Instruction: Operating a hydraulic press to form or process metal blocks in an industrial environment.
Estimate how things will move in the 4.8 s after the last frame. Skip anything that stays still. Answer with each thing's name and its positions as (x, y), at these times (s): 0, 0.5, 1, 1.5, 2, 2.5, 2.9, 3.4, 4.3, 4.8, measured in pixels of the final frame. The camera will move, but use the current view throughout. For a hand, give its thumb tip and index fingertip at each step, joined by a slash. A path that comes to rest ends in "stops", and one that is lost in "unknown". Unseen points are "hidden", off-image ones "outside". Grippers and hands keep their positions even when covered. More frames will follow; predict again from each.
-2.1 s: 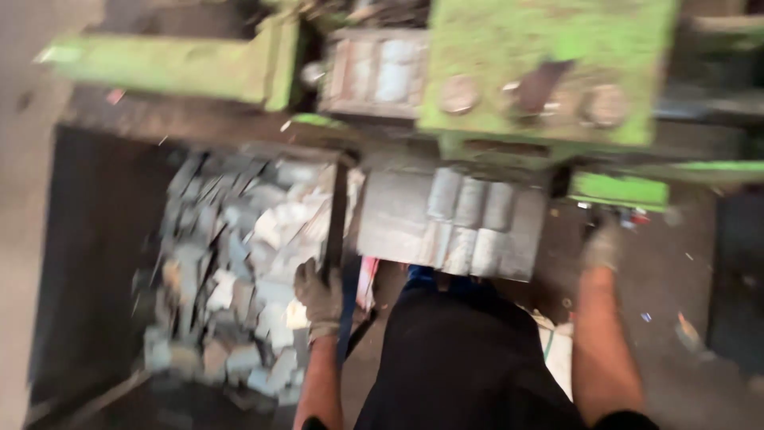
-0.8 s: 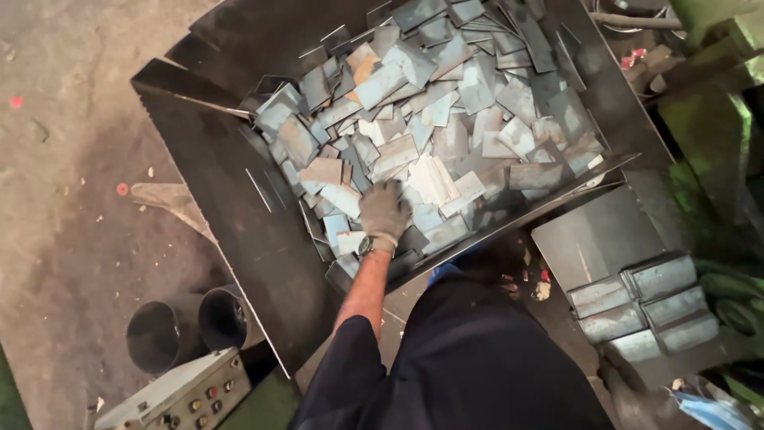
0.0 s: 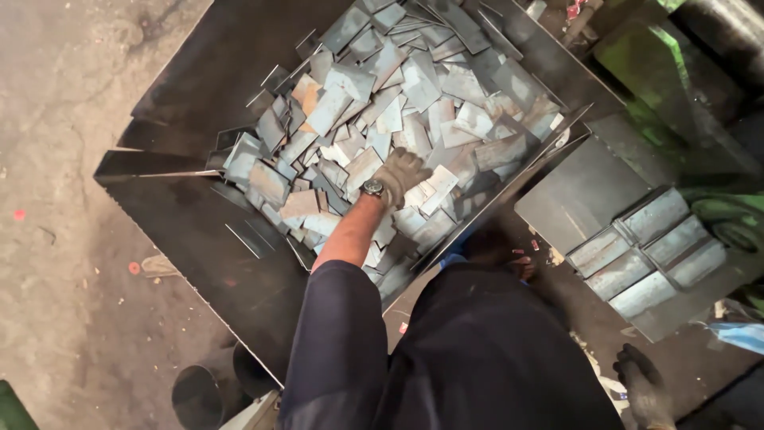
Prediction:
stack of flat metal blanks: hidden (425, 193) (517, 210) (549, 280) (474, 192) (458, 196) (448, 195) stops
stamped curved metal plate: hidden hidden hidden hidden hidden hidden (659, 306) (629, 280) stops
left hand: (415, 181)/(432, 171) (405, 193)/(408, 185) (504, 217)/(537, 192) (534, 227)/(565, 251) (495, 206)/(465, 175) (474, 202)/(456, 184) (465, 200)/(446, 182) stops
right hand: (624, 358)/(624, 347) (638, 357)/(636, 346) (578, 287)/(603, 243) (546, 312)/(585, 231) outside outside (668, 328)/(667, 322) (630, 294)/(650, 287) outside unknown

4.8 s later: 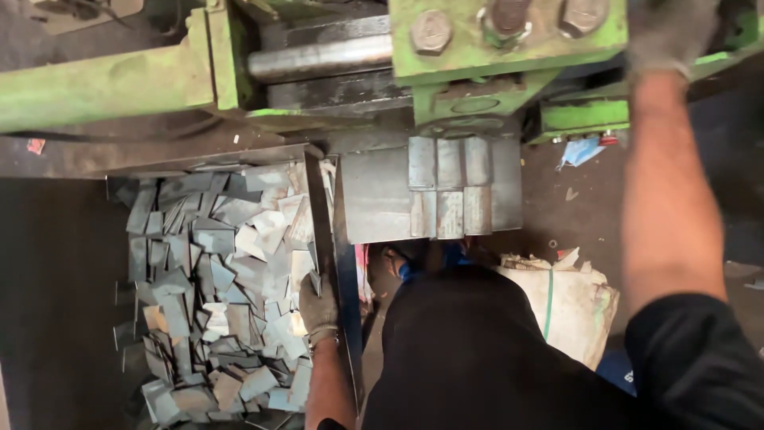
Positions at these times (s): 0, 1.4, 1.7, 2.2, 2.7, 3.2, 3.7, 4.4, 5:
stamped curved metal plate: hidden hidden hidden hidden hidden hidden (445, 223) (417, 211) (418, 213)

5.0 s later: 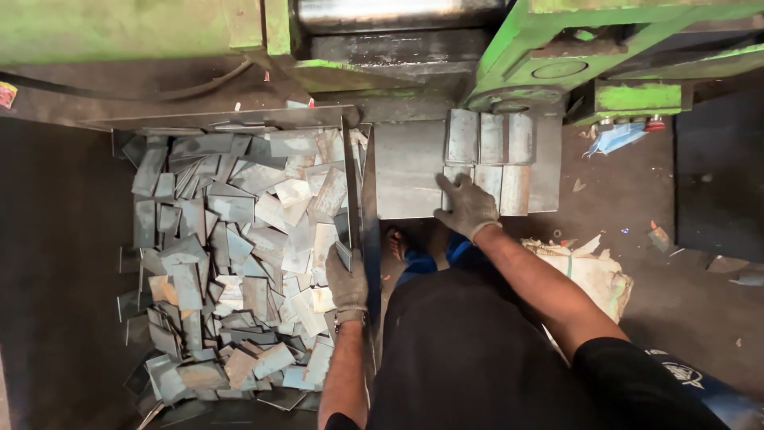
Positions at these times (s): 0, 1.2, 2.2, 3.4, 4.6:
stack of flat metal blanks: (343, 254) (369, 223) outside hidden hidden
left hand: (357, 251)/(333, 244) (389, 241)/(385, 226) (480, 197)/(494, 195) (448, 216)/(465, 213) (464, 211)/(479, 206)
right hand: (438, 214)/(445, 177) (463, 252)/(469, 188) outside (673, 14)/outside outside

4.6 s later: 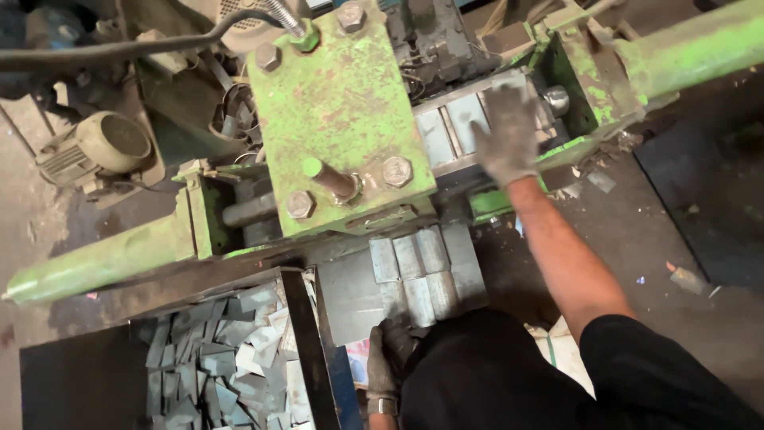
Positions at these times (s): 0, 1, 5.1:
left hand: (375, 329)/(392, 320) (321, 355)/(295, 357) (297, 380)/(274, 407)
right hand: (474, 121)/(491, 98) (506, 208)/(510, 200) unknown

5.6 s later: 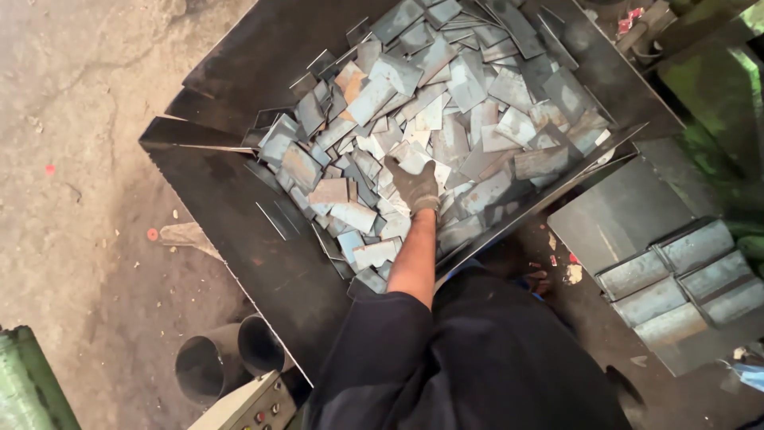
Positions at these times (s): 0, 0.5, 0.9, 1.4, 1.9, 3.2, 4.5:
grey rectangular metal plate: hidden hidden hidden outside outside outside (585, 260)
stack of flat metal blanks: (413, 161) (423, 170) (425, 173) (551, 255) (615, 314) outside outside
left hand: (433, 166)/(386, 163) (426, 175)/(416, 169) (436, 183)/(426, 168) (555, 262)/(570, 245) (624, 310)/(653, 283) outside (558, 279)/(569, 238)

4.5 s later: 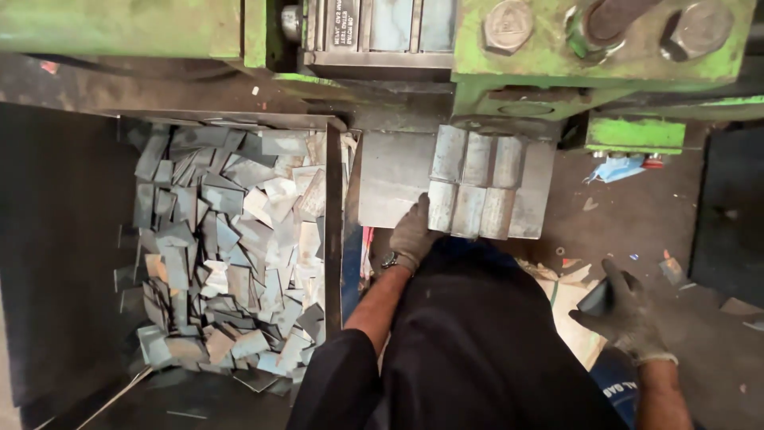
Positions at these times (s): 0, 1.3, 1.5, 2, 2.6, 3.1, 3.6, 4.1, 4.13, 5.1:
grey rectangular metal plate: (392, 24) (381, 9) (360, 11) (465, 223) (472, 214) stops
grey rectangular metal plate: (437, 24) (437, 24) (437, 24) (437, 24) (437, 24) (437, 24) (453, 21) (401, 107) (407, 128) (505, 208)
stack of flat metal blanks: (596, 300) (574, 342) (564, 362) (568, 370) (570, 374) (565, 356) (569, 369) (557, 376) (553, 377) (557, 383)
left hand: (444, 231)/(424, 196) (407, 31)/(381, 18) (371, 56)/(367, 52) (456, 239)/(456, 227) (455, 245)/(469, 213) (461, 235)/(474, 205) (484, 54)/(451, 23) (389, 125)/(388, 118) (396, 144)/(390, 128) (501, 251)/(530, 224)
right hand: (575, 318)/(610, 262) (559, 344)/(585, 318) (555, 362)/(574, 338) (555, 364)/(577, 347) (553, 373)/(578, 352) (552, 359)/(568, 339) (558, 374)/(574, 347) (545, 376)/(559, 358) (544, 377)/(560, 360) (545, 380)/(570, 361)

